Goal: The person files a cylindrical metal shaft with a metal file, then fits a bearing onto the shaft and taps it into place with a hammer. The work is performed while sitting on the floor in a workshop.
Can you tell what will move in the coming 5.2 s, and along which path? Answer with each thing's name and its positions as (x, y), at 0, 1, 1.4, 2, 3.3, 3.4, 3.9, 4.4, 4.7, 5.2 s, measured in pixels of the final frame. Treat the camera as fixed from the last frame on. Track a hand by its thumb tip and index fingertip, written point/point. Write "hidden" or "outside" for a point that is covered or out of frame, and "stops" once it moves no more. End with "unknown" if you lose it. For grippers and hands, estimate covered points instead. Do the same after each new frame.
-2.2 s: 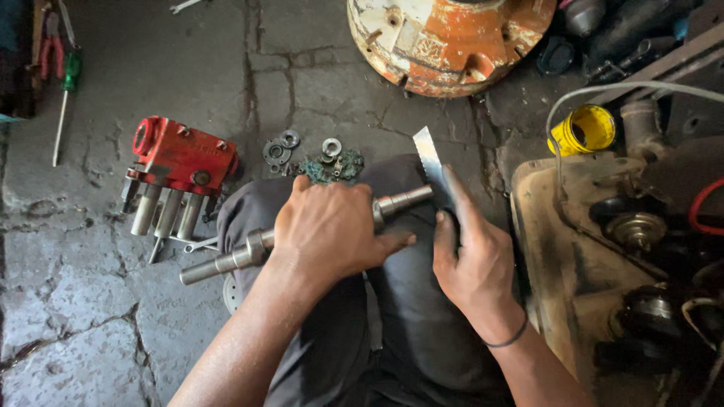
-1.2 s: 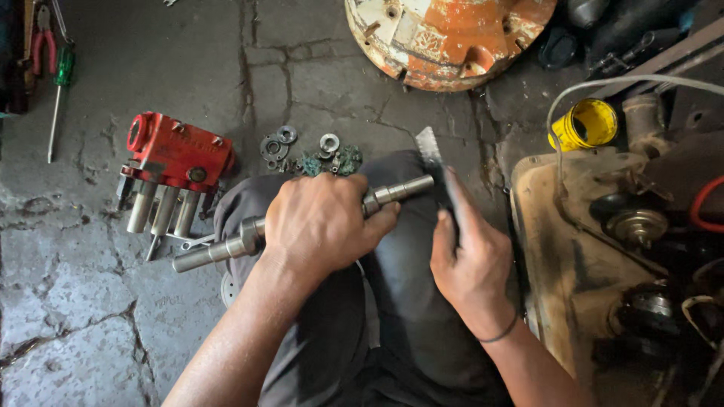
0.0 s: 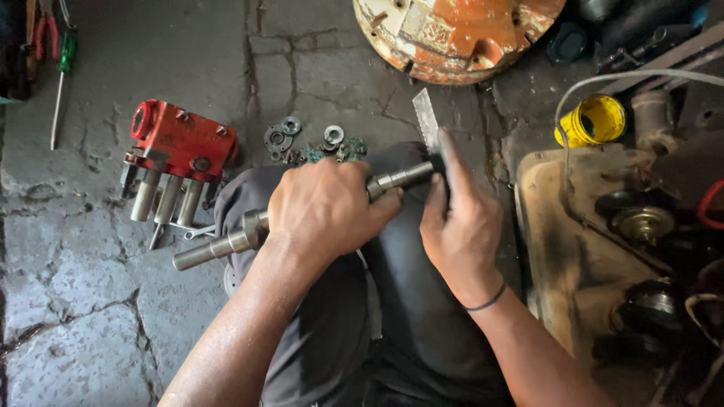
flat metal file blade: (434, 147) (417, 156) (413, 151) (415, 174) (416, 140) (415, 184) (420, 171) (426, 144) (440, 141) (437, 149)
left hand: (399, 199)/(361, 194) (401, 208)/(361, 203) (400, 211)/(361, 205) (398, 206)/(357, 200) (389, 179)/(350, 187) (390, 173)/(349, 184) (386, 205)/(347, 175) (386, 205)/(341, 194) (382, 205)/(347, 181) (384, 201)/(349, 171)
right hand: (440, 195)/(449, 144) (425, 195)/(425, 143) (420, 200)/(418, 145) (421, 211)/(421, 156) (425, 194)/(430, 141) (423, 206)/(429, 150) (426, 202)/(434, 149) (430, 196)/(437, 147) (437, 187)/(445, 139) (444, 180)/(454, 133)

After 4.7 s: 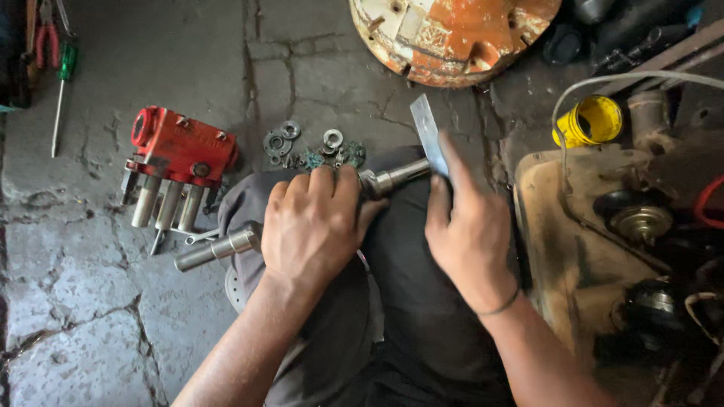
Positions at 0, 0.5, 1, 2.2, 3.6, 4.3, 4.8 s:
stepped steel shaft: (304, 214) (305, 219) (306, 222) (307, 225) (310, 232) (310, 243) (312, 232)
flat metal file blade: (434, 149) (432, 156) (456, 172) (401, 184) (403, 178) (403, 162) (414, 197)
left hand: (380, 211)/(346, 189) (382, 208)/(348, 180) (386, 219)/(349, 196) (382, 211)/(349, 182) (379, 221)/(352, 192) (387, 224)/(352, 205) (382, 222)/(350, 209)
right hand: (434, 193)/(439, 148) (440, 187)/(448, 141) (460, 189)/(467, 145) (409, 210)/(412, 159) (410, 208)/(412, 161) (418, 201)/(416, 155) (423, 211)/(424, 164)

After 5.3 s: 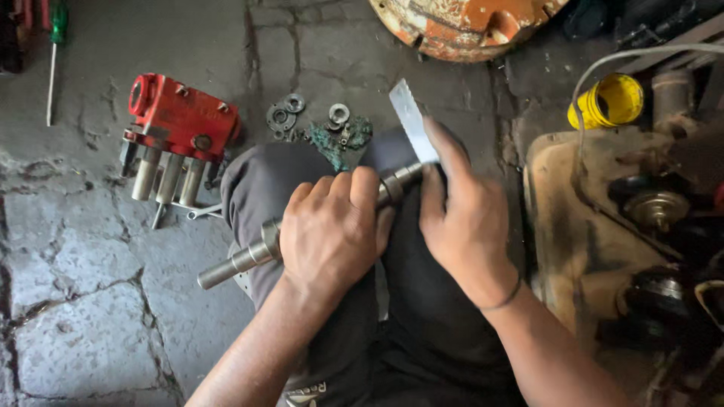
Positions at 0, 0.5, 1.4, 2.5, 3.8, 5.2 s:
stepped steel shaft: (319, 222) (329, 227) (332, 210) (331, 203) (336, 220) (325, 209)
flat metal file blade: (421, 136) (423, 171) (414, 163) (404, 129) (429, 184) (412, 186)
left hand: (391, 218)/(366, 204) (401, 214)/(368, 208) (399, 198)/(371, 186) (396, 204)/(377, 192) (394, 209)/(369, 193) (378, 196)/(360, 190)
right hand: (430, 185)/(431, 135) (436, 196)/(438, 141) (425, 190)/(426, 142) (419, 172)/(416, 127) (438, 200)/(442, 149) (420, 198)/(423, 145)

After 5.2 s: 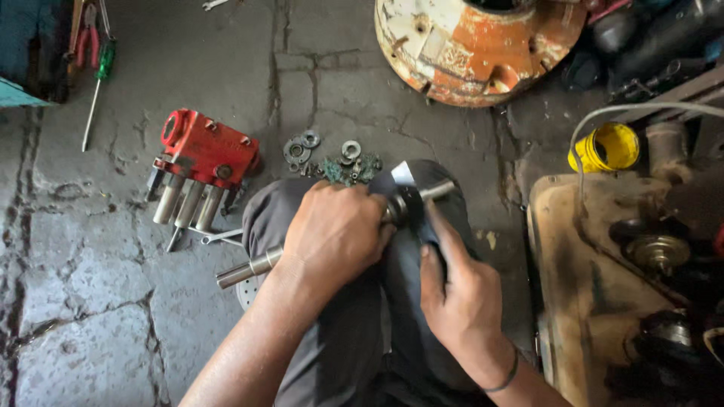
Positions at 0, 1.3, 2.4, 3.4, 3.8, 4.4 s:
stepped steel shaft: (336, 233) (344, 221) (341, 211) (337, 221) (333, 215) (335, 212)
flat metal file blade: (419, 215) (417, 170) (423, 166) (437, 168) (424, 186) (420, 160)
left hand: (386, 223)/(369, 217) (398, 218)/(373, 209) (377, 204)/(374, 195) (405, 220)/(375, 201) (398, 206)/(377, 190) (399, 208)/(378, 191)
right hand: (425, 226)/(429, 178) (430, 209)/(429, 166) (432, 208)/(437, 166) (439, 213)/(446, 170) (430, 216)/(437, 171) (430, 201)/(432, 161)

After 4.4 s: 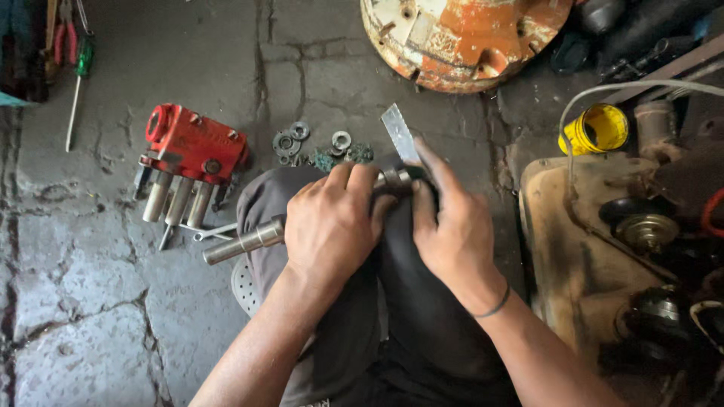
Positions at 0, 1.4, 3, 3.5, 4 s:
stepped steel shaft: (327, 210) (335, 221) (373, 274) (398, 258) (425, 240)
flat metal file blade: (411, 157) (420, 165) (466, 167) (452, 174) (452, 174)
left hand: (393, 204)/(370, 187) (399, 220)/(370, 210) (352, 270)/(343, 259) unknown
right hand: (424, 196)/(425, 155) (420, 203)/(417, 158) (437, 196)/(448, 176) (361, 194)/(362, 190) (357, 210)/(362, 189)

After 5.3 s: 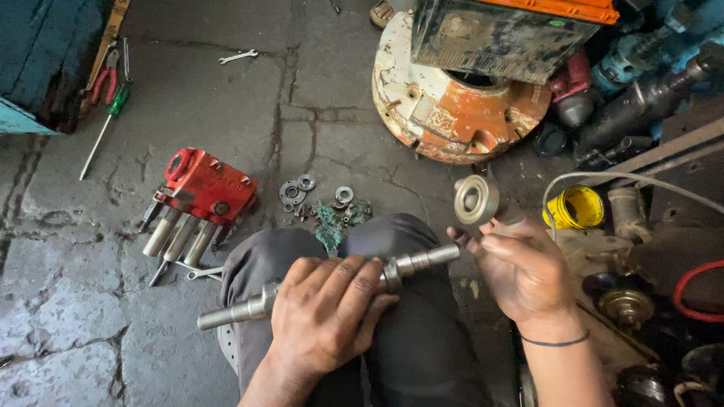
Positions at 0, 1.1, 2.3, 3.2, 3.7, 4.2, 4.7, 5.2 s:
stepped steel shaft: (330, 287) (333, 277) (343, 266) (417, 205) (384, 210) (341, 215) (336, 210) (302, 211)
steel ball bearing: (476, 200) (470, 218) (410, 238) (493, 178) (423, 195) (332, 182) (324, 177) (278, 167)
left hand: (391, 296)/(377, 262) (384, 282)/(362, 250) (395, 273)/(371, 241) (446, 228)/(417, 181) (346, 152)/(405, 173) (310, 149)/(355, 179) (298, 149)/(325, 151) (247, 149)/(300, 172)
right hand: (500, 218)/(481, 210) (496, 239)/(469, 208) (423, 266)/(434, 181) (469, 224)/(517, 107) (404, 237)/(438, 144) (390, 124)/(359, 140) (349, 142)/(325, 149) (360, 183)/(359, 197)

